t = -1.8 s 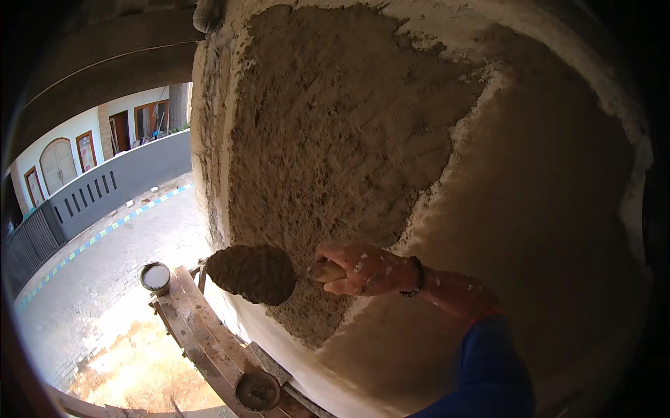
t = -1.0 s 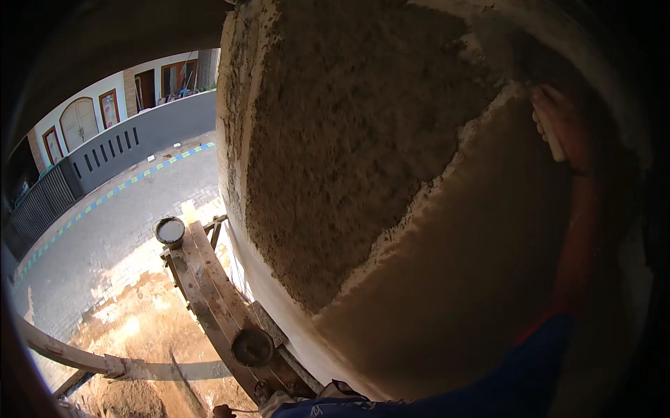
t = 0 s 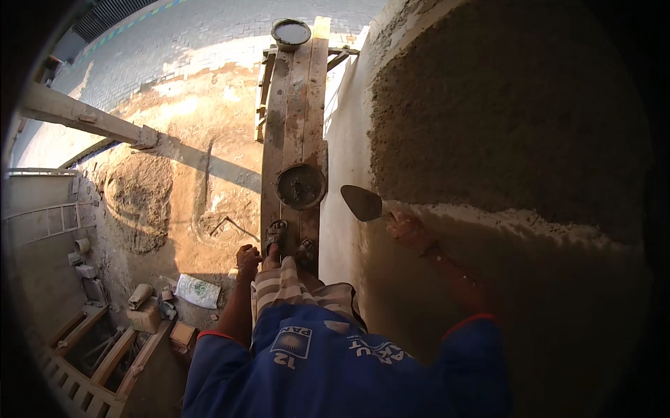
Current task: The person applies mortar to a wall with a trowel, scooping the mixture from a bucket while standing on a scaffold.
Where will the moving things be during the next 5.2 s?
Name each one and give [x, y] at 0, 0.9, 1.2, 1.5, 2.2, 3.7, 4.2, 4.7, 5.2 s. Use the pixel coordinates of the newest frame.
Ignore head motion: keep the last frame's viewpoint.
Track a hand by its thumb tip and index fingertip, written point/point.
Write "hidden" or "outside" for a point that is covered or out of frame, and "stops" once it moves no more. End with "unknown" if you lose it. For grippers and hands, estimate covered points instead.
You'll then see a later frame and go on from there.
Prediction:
metal trowel with wooden handle: [367, 206] [307, 189] [313, 190] [314, 189] [600, 220] [341, 229] [308, 201] [306, 194] [309, 193]
left hand: [255, 248]/[255, 245] [307, 264]/[307, 263] [307, 265]/[306, 263] [305, 266]/[304, 263] [282, 218]/[279, 211] [228, 291]/[226, 287] [221, 342]/[219, 340] [222, 347]/[220, 346] [218, 332]/[216, 330]
right hand: [385, 228]/[385, 218] [314, 197]/[317, 194] [319, 205]/[323, 199] [323, 207]/[327, 201] [588, 299]/[605, 270] [348, 240]/[349, 237] [313, 206]/[315, 204] [308, 209]/[312, 201] [315, 213]/[318, 205]

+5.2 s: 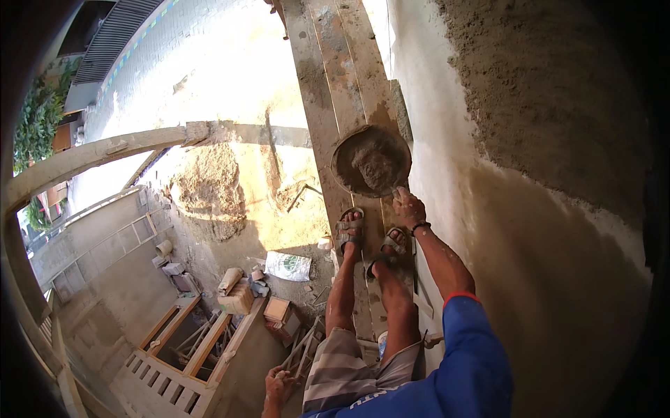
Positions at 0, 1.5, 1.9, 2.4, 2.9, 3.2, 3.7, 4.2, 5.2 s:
metal trowel with wooden handle: [382, 172] hidden hidden [512, 308] [405, 190] [374, 164] [379, 168] [556, 277] hidden
left hand: [282, 373]/[281, 369] [281, 258]/[281, 249] [292, 292]/[293, 291] [279, 312]/[276, 294] [274, 384]/[273, 380] [290, 395]/[288, 392] [284, 384]/[283, 380] [280, 320]/[282, 317] [269, 286]/[272, 280]

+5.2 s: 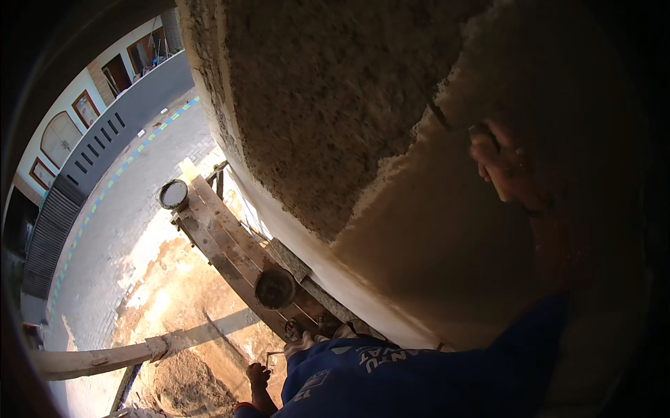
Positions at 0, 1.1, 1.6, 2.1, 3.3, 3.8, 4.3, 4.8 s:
metal trowel with wooden handle: [438, 113] [438, 125] [454, 89] [370, 236] [378, 295] [325, 286] [289, 275] [279, 291]
left hand: [257, 362]/[258, 362] [256, 349]/[256, 349] [251, 345]/[252, 343] [256, 353]/[257, 355] [267, 361]/[267, 363] [296, 353]/[292, 352] [324, 335]/[323, 334] [324, 338]/[325, 337]
right hand: [472, 154]/[473, 130] [471, 167]/[477, 144] [493, 130]/[490, 110] [408, 256]/[401, 245] [387, 299]/[389, 303] [338, 291]/[339, 288] [295, 276]/[298, 276] [286, 291]/[286, 288]

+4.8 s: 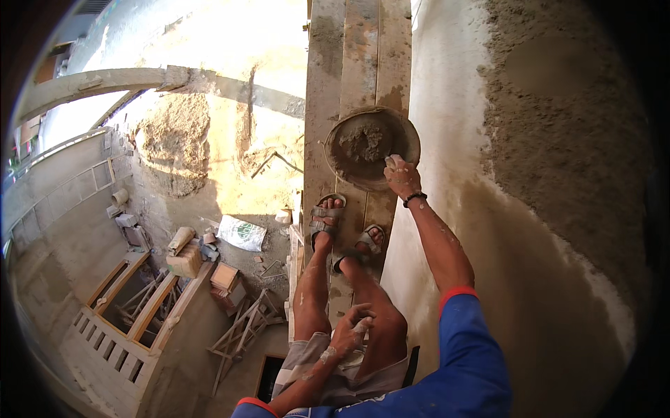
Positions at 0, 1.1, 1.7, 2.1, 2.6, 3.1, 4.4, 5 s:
metal trowel with wooden handle: [381, 153] hidden hidden hidden [478, 321] [404, 170] hidden hidden
left hand: [371, 318]/[370, 307] [388, 291]/[389, 270] [346, 282]/[345, 256] [301, 251]/[303, 234] [359, 328]/[358, 308] [372, 329]/[373, 316] [371, 283]/[372, 260] [353, 277]/[353, 254]

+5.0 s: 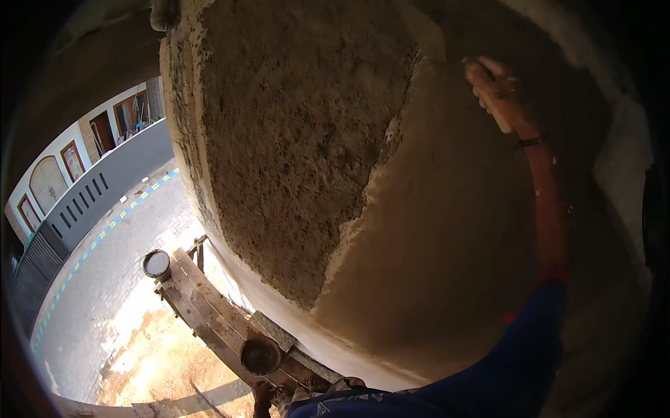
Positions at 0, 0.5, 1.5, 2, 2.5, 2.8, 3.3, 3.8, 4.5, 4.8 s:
metal trowel with wooden handle: [431, 44] [336, 152] [432, 23] [490, 29] [337, 273] [313, 360] [275, 346] [263, 355] [261, 352] [263, 326]
left hand: [268, 384]/[266, 382] [252, 408]/[250, 407] [253, 390]/[252, 389] [260, 399]/[260, 402] [259, 403]/[259, 402] [268, 412]/[265, 412] [311, 394]/[313, 394] [312, 391]/[315, 391] [308, 393]/[309, 393] [300, 389]/[297, 387]
right hand: [466, 77]/[465, 74] [372, 162]/[374, 148] [494, 54]/[492, 21] [501, 78]/[498, 75] [372, 282]/[367, 267] [330, 358]/[328, 353] [281, 345]/[284, 345] [271, 357]/[270, 354] [277, 355]/[276, 349] [288, 333]/[283, 322]

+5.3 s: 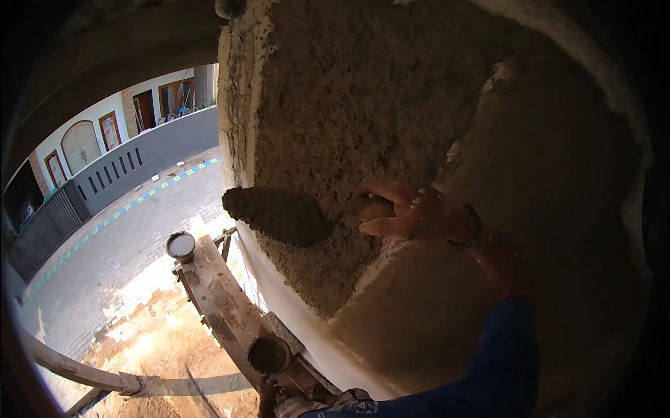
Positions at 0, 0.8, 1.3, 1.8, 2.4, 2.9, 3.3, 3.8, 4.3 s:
metal trowel with wooden handle: [299, 217] [418, 137] [329, 363] [322, 375] [269, 349] [272, 356] [272, 353] [255, 329] [294, 346]
round mortar bucket: [269, 355] [269, 355] [269, 355] [269, 355] [269, 356] [267, 357] [271, 357] [264, 357] [281, 375]
left hand: [275, 381]/[270, 376] [250, 406]/[251, 406] [263, 412]/[262, 411] [293, 400]/[288, 399] [274, 374]/[266, 372] [277, 375]/[269, 374] [286, 368]/[283, 371] [271, 373]/[268, 372] [280, 396]/[276, 391]
right hand: [371, 229]/[367, 202] [461, 173]/[461, 156] [349, 369]/[348, 364] [334, 379]/[334, 375] [274, 342]/[274, 341] [285, 346]/[284, 346] [284, 350]/[280, 348] [269, 338]/[269, 334] [308, 364]/[309, 360]

